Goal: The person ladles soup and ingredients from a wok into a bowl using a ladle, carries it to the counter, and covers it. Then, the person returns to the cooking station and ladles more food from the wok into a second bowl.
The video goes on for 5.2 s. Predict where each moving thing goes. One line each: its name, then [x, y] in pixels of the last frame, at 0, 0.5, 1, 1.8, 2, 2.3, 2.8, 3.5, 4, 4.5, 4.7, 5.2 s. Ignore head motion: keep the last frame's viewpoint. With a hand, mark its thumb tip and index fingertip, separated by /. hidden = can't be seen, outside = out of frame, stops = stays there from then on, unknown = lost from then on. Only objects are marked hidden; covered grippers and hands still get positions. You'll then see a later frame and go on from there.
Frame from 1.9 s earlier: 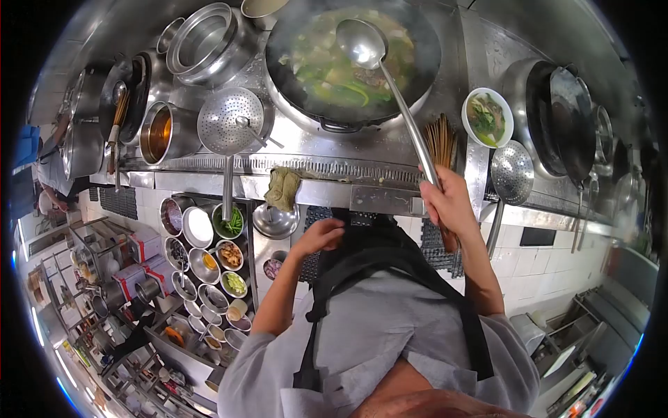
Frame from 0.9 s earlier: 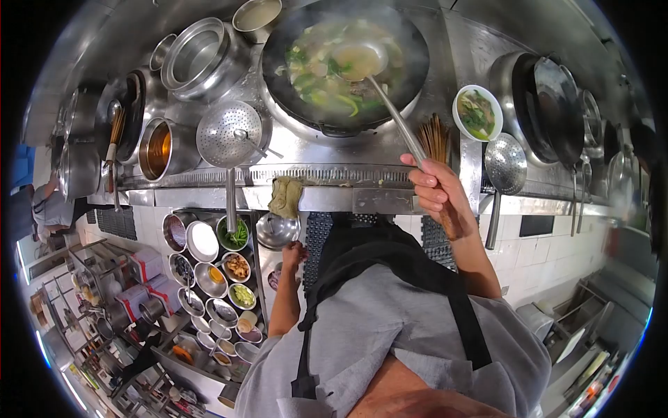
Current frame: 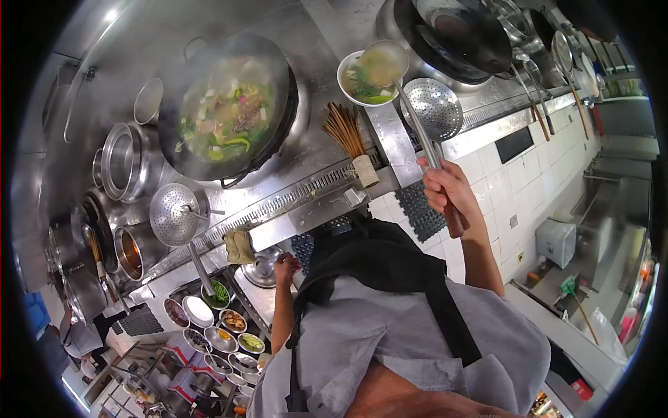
long steel ladle with wooden grip: [414, 118] [342, 109] [223, 164] [231, 164] [234, 156] [257, 158] [282, 131] [288, 142] [250, 177] [242, 174] [227, 181] [250, 153]
left hand: [289, 254]/[291, 253] [292, 274]/[295, 273] [286, 279]/[290, 279] [278, 274]/[282, 275] [282, 275]/[286, 277] [285, 275]/[289, 277] [286, 268]/[289, 269] [291, 274]/[294, 276] stops
right hand: [430, 172]/[421, 165] [388, 195]/[378, 175] [267, 198]/[270, 194] [282, 188]/[268, 192] [288, 185]/[275, 189] [324, 207]/[311, 201] [337, 177]/[328, 147] [357, 196]/[344, 168] [300, 196]/[285, 203] [286, 209]/[281, 205] [278, 195]/[264, 204] [307, 187]/[293, 189]

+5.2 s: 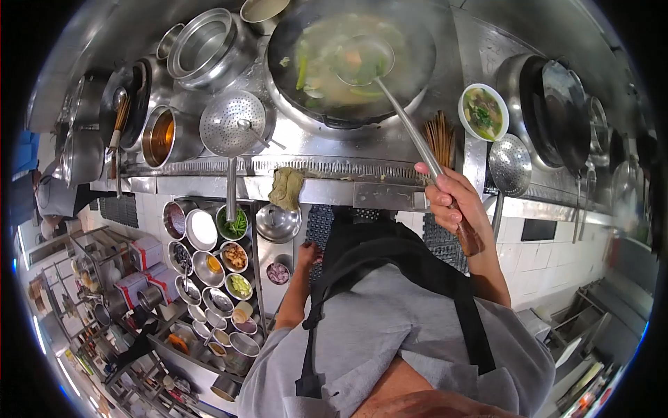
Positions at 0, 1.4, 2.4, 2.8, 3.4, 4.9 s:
long steel ladle with wooden grip: [403, 114] [376, 124] [518, 165] [516, 171] [516, 149] [393, 121]
left hand: [315, 240]/[317, 244] [315, 237]/[317, 239] [325, 226]/[325, 224] [332, 230]/[331, 226] [334, 235]/[335, 235] [478, 81]/[479, 96]
right hand: [442, 175]/[420, 168] [406, 187]/[395, 180] [532, 239]/[518, 220] [514, 224]/[509, 213] [535, 220]/[520, 203] [511, 138]/[504, 130]

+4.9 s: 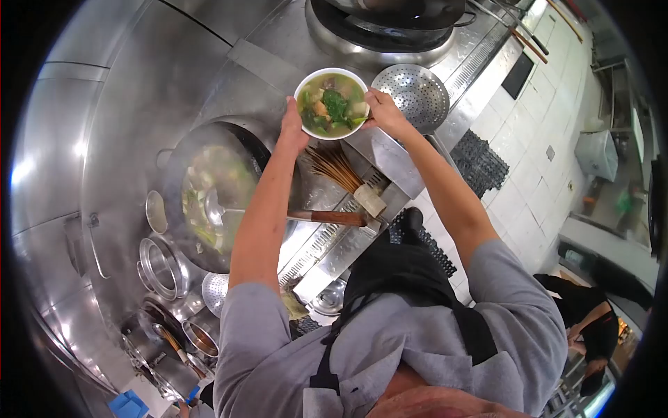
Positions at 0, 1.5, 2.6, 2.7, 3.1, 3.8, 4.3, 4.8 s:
white bowl of vegetable soup: [332, 103] [609, 271] [611, 310] [609, 315] [604, 334] [578, 373] [556, 397] [528, 417]
left hand: [289, 97]/[310, 97] [626, 251]/[618, 257] [622, 301]/[618, 308] [620, 306]/[616, 313] [615, 328]/[610, 334] [585, 370]/[582, 374] [561, 398]/[556, 401] outside
right hand: [367, 94]/[359, 91] [608, 294]/[607, 282] [607, 329]/[607, 320] [606, 333]/[606, 325] [600, 350]/[601, 343] [572, 383]/[574, 379] [552, 404]/[549, 402] outside

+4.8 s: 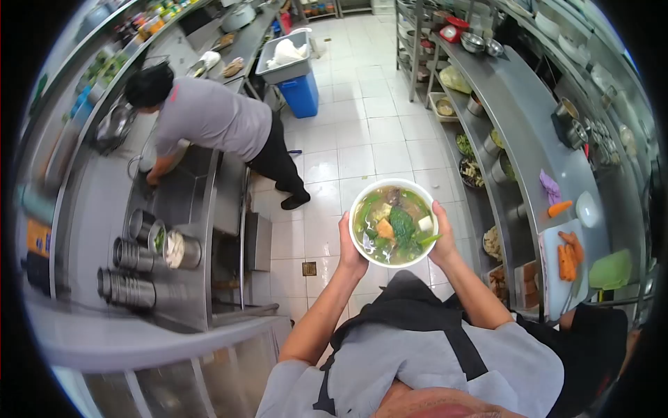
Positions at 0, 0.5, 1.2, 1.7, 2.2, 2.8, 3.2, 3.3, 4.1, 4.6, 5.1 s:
white bowl of vegetable soup: [394, 223] [384, 85] [372, 18] outside outside outside outside outside outside stops
left hand: [347, 213]/[372, 206] [350, 78]/[370, 80] [353, 14]/[365, 19] outside outside outside outside outside outside outside outside
right hand: [435, 202]/[412, 202] [415, 75]/[400, 79] [389, 12]/[382, 16] outside outside outside outside outside outside outside outside

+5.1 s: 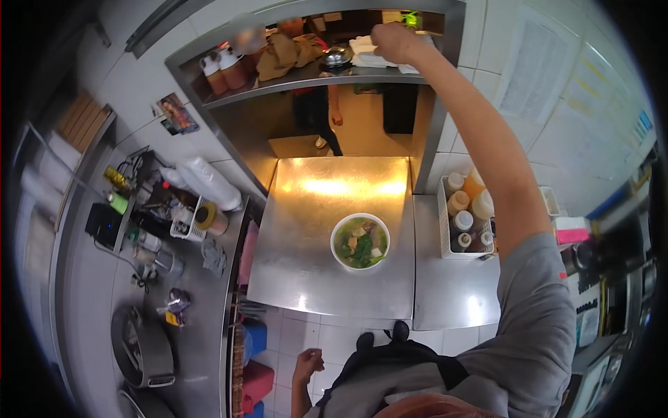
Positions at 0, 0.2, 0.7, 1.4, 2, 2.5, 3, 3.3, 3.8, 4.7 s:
white paper napkin: [367, 46] [367, 47] [371, 45] [459, 329] [444, 363] [426, 362] [326, 280] [295, 208] [335, 195] [339, 192]
small white plate: hidden hidden hidden hidden hidden hidden [471, 318] [351, 192] [347, 202] [347, 202]
left hand: [319, 353]/[322, 353] [320, 372]/[322, 373] [325, 344]/[328, 343] [454, 321]/[458, 312] [441, 366]/[441, 351] [425, 364]/[425, 351] [312, 281]/[308, 264] [287, 206]/[282, 191] [336, 193]/[332, 179] [331, 232]/[339, 233]
right hand: [380, 46]/[378, 41] [383, 50]/[376, 44] [384, 35]/[386, 32] [465, 348]/[469, 344] [491, 297]/[504, 293] [509, 303]/[517, 300] [495, 306]/[496, 299] [368, 184]/[370, 181] [373, 197]/[375, 204] [382, 226]/[379, 234]

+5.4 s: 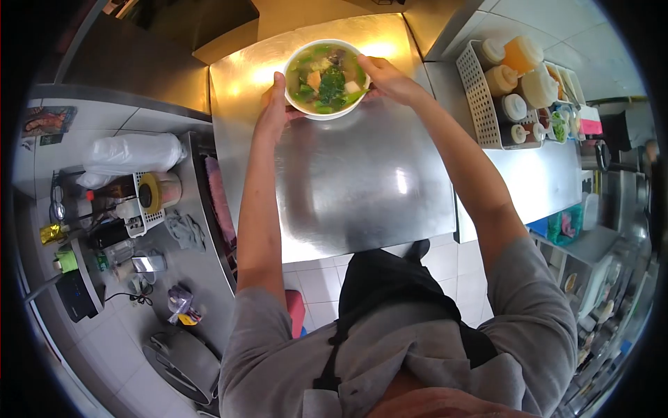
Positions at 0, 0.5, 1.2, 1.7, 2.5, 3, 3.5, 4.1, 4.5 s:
white bowl of vegetable soup: [327, 78] [388, 92] hidden hidden hidden hidden hidden hidden hidden
left hand: [277, 73]/[297, 80] [398, 221]/[404, 219] [496, 353]/[494, 349] [499, 386]/[495, 385] outside outside outside outside outside
right hand: [359, 56]/[350, 69] [457, 252]/[449, 237] [452, 394]/[447, 393] [447, 413]/[446, 411] outside outside outside outside outside

